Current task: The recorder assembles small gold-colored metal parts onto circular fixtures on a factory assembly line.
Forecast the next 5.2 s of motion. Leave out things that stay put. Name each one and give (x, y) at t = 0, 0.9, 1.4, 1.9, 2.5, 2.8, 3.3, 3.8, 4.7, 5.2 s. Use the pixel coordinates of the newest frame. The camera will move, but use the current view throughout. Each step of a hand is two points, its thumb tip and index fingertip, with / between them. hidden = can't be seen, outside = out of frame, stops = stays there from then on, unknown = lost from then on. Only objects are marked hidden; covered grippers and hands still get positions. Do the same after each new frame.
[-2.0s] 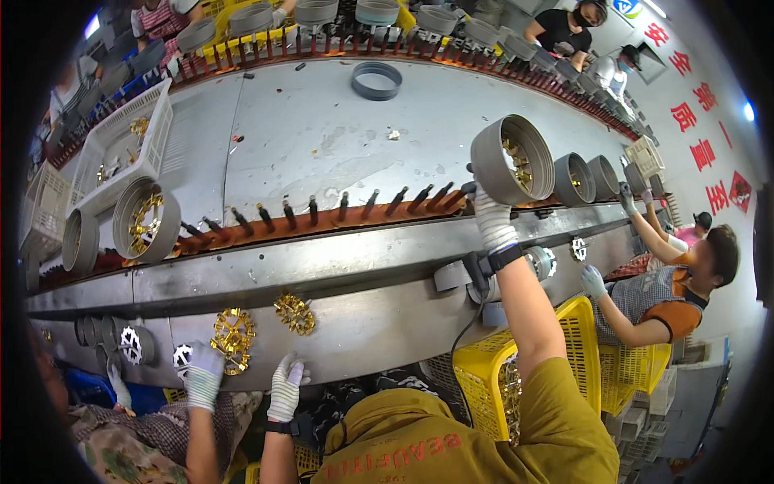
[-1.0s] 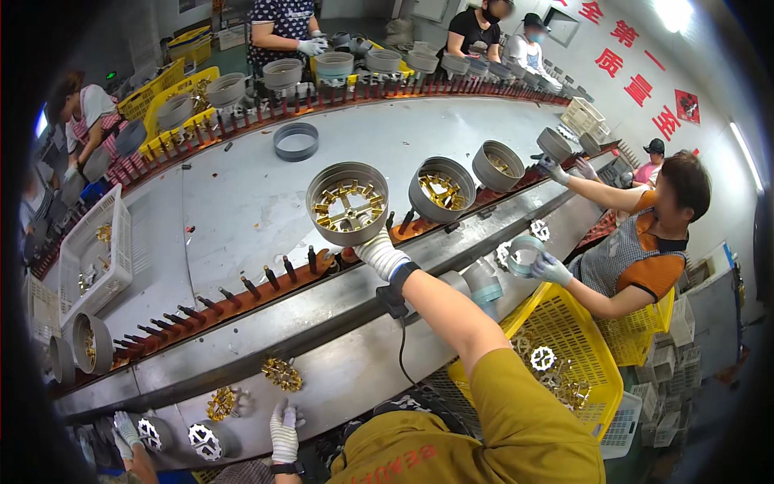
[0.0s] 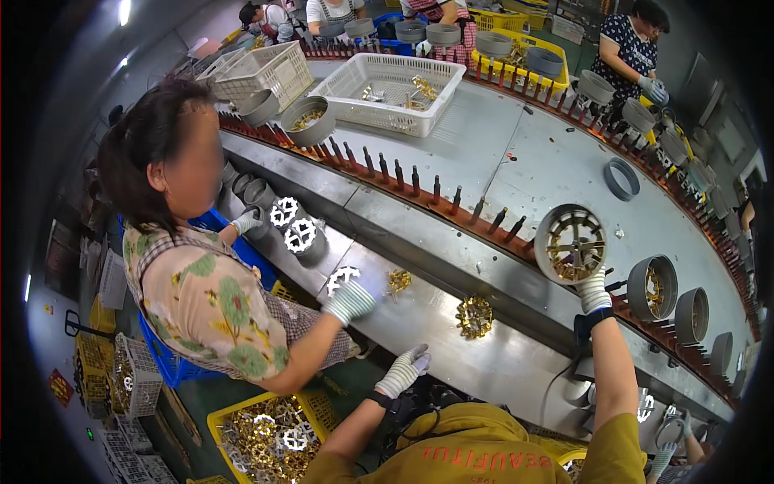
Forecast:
grey ring with gold fixture inside: (572, 244) (525, 198) (525, 198) (525, 198) hidden hidden hidden hidden hidden hidden
gold toothed wheel fixture: (474, 317) (467, 313) (465, 329) (428, 297) hidden hidden hidden (372, 277) stops
bunch of gold and silver wheel fixtures: hidden hidden hidden hidden outside outside outside outside (449, 307) (455, 315)
left hand: (429, 357)/(427, 346) (485, 320)/(456, 295) (477, 337)/(484, 322) (456, 310)/(458, 285) outside (563, 468)/(580, 464) (557, 479)/(560, 475) outside (422, 323)/(423, 296) (430, 335)/(436, 317)
right hand: (583, 247)/(579, 247) (526, 380)/(528, 371) (567, 411)/(574, 403) (577, 482)/(591, 478) outside outside outside outside (460, 332)/(479, 315) (513, 342)/(525, 329)

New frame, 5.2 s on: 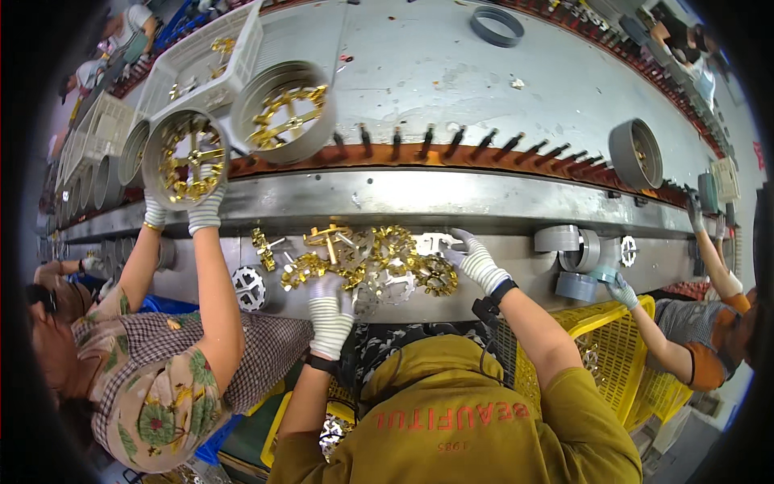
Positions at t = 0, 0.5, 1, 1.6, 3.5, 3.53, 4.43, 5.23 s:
silver and gold toothed wheel fixture: (437, 277) (440, 274) (553, 291) (554, 313) (497, 277) stops
grey plastic ring: (556, 240) (556, 240) (556, 240) (546, 249) (498, 268) stops
left hand: (352, 298)/(346, 278) (453, 276)/(433, 262) (553, 291)/(540, 273) (527, 232)/(527, 231) (489, 285)/(469, 268) (488, 285)/(468, 267) (485, 281)/(469, 266) (480, 277)/(467, 264)
right hand: (445, 255)/(453, 231) (455, 285)/(447, 269) (570, 297)/(571, 281) (570, 315)/(563, 312) (503, 285)/(504, 280) (503, 285)/(504, 280) (505, 282)/(508, 279) (493, 280)/(496, 278)

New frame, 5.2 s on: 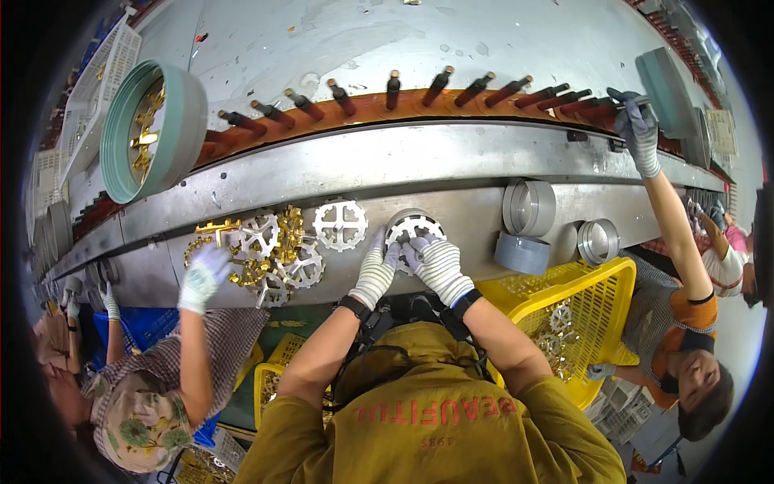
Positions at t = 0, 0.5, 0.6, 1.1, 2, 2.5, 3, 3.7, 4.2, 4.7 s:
silver and gold toothed wheel fixture: (414, 242) (409, 241) (414, 238) (465, 269) (245, 67) (180, 96) (180, 96) hidden hidden hidden
grey plastic ring: (414, 232) (410, 233) (415, 229) (436, 271) (243, 59) (175, 95) (175, 95) hidden hidden hidden
second bunch of gold and silver wheel fixtures: hidden hidden hidden hidden hidden hidden hidden (498, 392) (502, 360) (519, 372)
left hand: (395, 245)/(384, 228) (390, 246)/(377, 230) (391, 247)/(377, 232) (347, 249)/(347, 233) (246, 300)/(250, 286) (269, 281)/(274, 272) (341, 279)/(340, 256) (551, 358)/(556, 346) (513, 344)/(511, 325) (524, 363)/(512, 342)
right hand: (407, 250)/(414, 246) (406, 249)/(411, 243) (410, 247)/(416, 241) (489, 266)/(476, 255) (223, 113)/(220, 101) (249, 217)/(244, 189) (497, 339)/(500, 329) (516, 425)/(514, 429) (514, 375)/(513, 373) (525, 379)/(529, 375)

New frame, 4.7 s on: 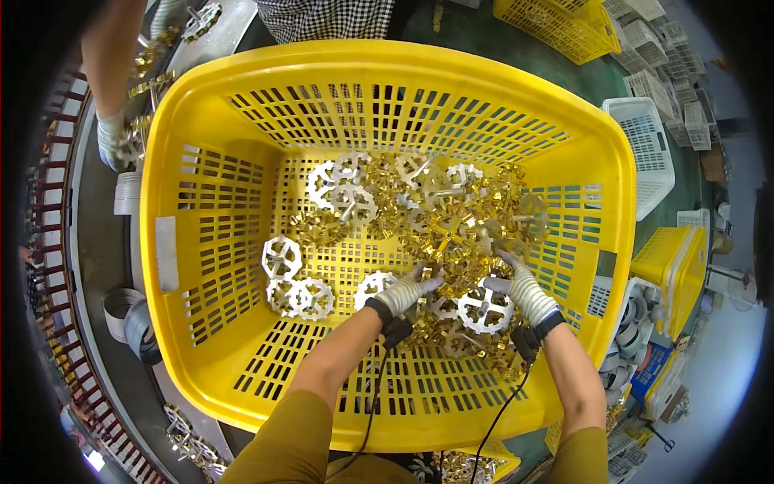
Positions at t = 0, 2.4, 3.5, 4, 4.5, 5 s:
second bunch of gold and silver wheel fixtures: (469, 281) (179, 425) stops
silver toothed wheel fixture: hidden (169, 397) (146, 390) (152, 410) (162, 402) (149, 311)
left hand: (440, 281)/(418, 263) (204, 464)/(203, 455) (191, 379)/(192, 362) (142, 384)/(137, 359) (155, 341)/(153, 322) (185, 433)/(184, 422)
right hand: (481, 283)/(496, 253) (171, 405)/(172, 404) (148, 389)/(150, 392) (148, 409)/(146, 399) (160, 410)/(160, 407) (139, 305)/(146, 312)

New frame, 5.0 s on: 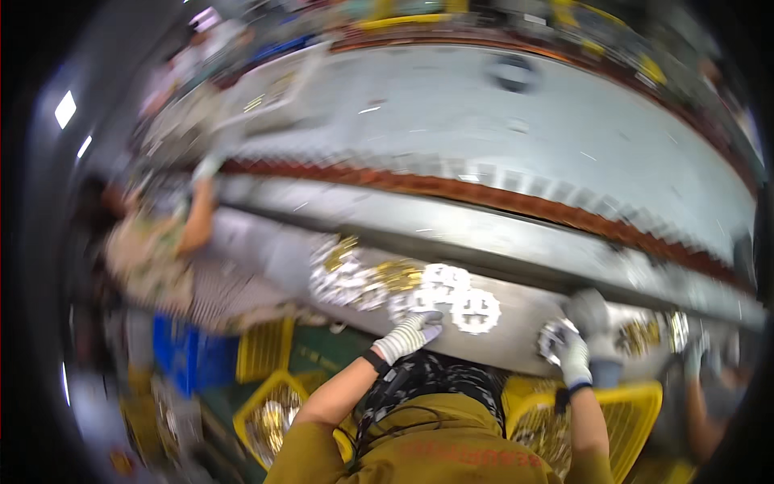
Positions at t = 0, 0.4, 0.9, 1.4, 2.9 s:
left hand: (438, 330)/(440, 318) (330, 420)/(335, 417) outside outside (209, 465)/(212, 463)
right hand: (562, 325)/(553, 327) (550, 322)/(563, 298) (334, 376)/(330, 366) (293, 459)/(289, 454) outside

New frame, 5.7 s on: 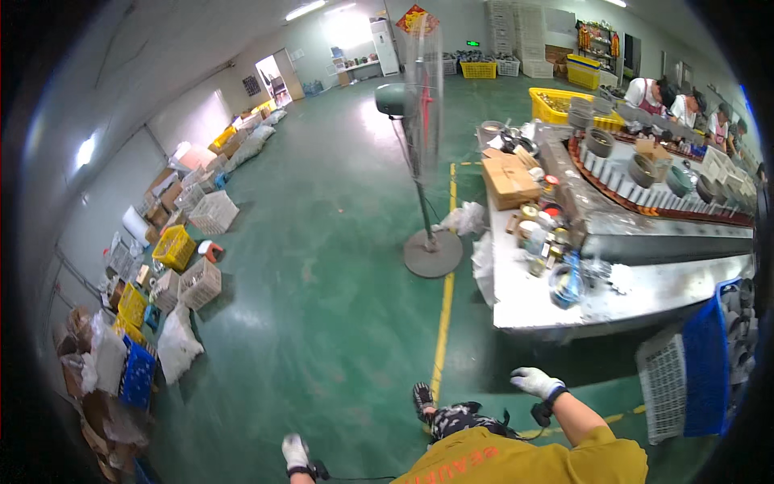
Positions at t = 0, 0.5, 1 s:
left hand: (301, 438)/(300, 437) (283, 306)/(280, 306) (294, 164)/(294, 168)
right hand: (509, 381)/(510, 375) (335, 216)/(338, 214) (374, 155)/(376, 158)

